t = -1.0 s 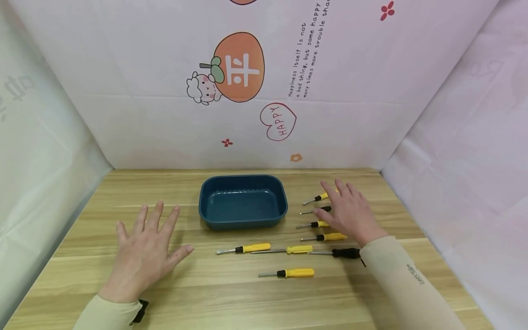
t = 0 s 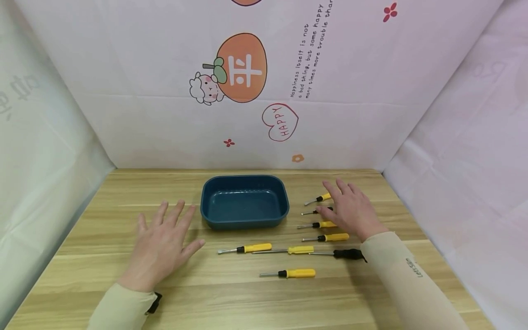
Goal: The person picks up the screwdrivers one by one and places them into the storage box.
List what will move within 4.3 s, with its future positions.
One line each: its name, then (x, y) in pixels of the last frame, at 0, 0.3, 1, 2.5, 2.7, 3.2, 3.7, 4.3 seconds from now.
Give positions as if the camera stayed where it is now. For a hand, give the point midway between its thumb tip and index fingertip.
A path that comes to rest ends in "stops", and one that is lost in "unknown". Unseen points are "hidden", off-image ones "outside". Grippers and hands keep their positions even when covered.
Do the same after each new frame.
left hand: (205, 222) (209, 220) (215, 218) stops

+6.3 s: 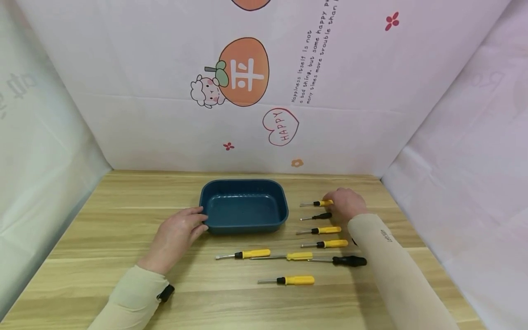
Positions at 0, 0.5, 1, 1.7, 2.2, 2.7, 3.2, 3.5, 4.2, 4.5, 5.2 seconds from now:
small yellow-handled screwdriver: (318, 204) (318, 204) (318, 203) (315, 200) (313, 196) (308, 194) (298, 191) (290, 190) (268, 190) (261, 190) (250, 193)
right hand: (331, 205) (331, 206) (331, 207) (330, 204) (328, 201) (322, 198) (312, 195) (304, 195) (283, 194) (276, 193) (265, 195)

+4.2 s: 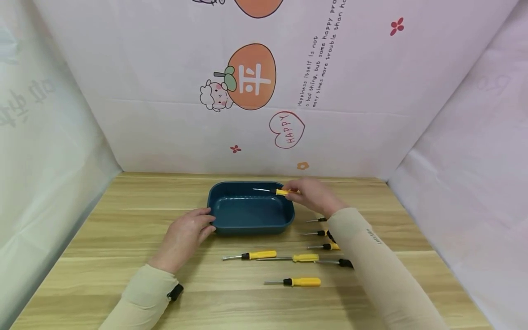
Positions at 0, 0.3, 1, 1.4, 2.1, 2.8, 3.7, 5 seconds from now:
small yellow-handled screwdriver: (275, 192) (267, 191) (257, 194) (253, 195) (254, 197) (257, 200) stops
right hand: (289, 195) (282, 195) (272, 196) (268, 196) (268, 198) (271, 199) stops

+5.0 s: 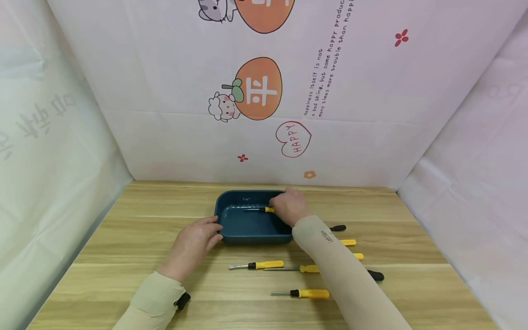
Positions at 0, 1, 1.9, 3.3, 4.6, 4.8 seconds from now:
right hand: (280, 208) (295, 202) (322, 208) (339, 227) stops

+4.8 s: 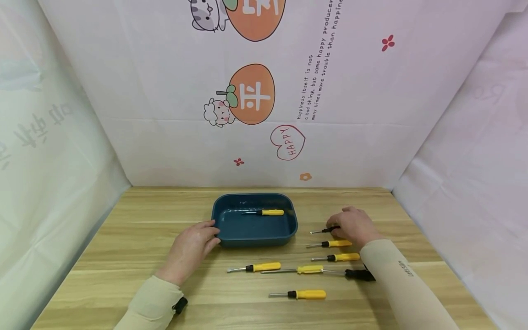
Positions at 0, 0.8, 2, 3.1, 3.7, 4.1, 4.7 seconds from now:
small black-handled screwdriver: (325, 230) (325, 229) (322, 219) (310, 211) (298, 210) (292, 211) (289, 211)
right hand: (335, 231) (336, 231) (333, 222) (323, 214) (310, 212) (305, 213) (302, 212)

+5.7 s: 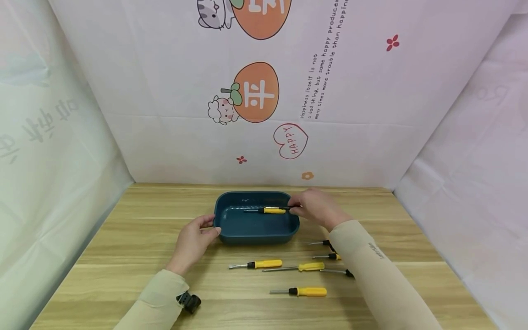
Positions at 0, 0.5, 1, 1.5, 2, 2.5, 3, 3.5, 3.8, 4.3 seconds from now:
small black-handled screwdriver: (284, 208) (271, 213) (270, 214) (269, 215) stops
right hand: (295, 210) (283, 214) (280, 215) (280, 216) (278, 219) (276, 219) (277, 219) (277, 218) (276, 218) (278, 212)

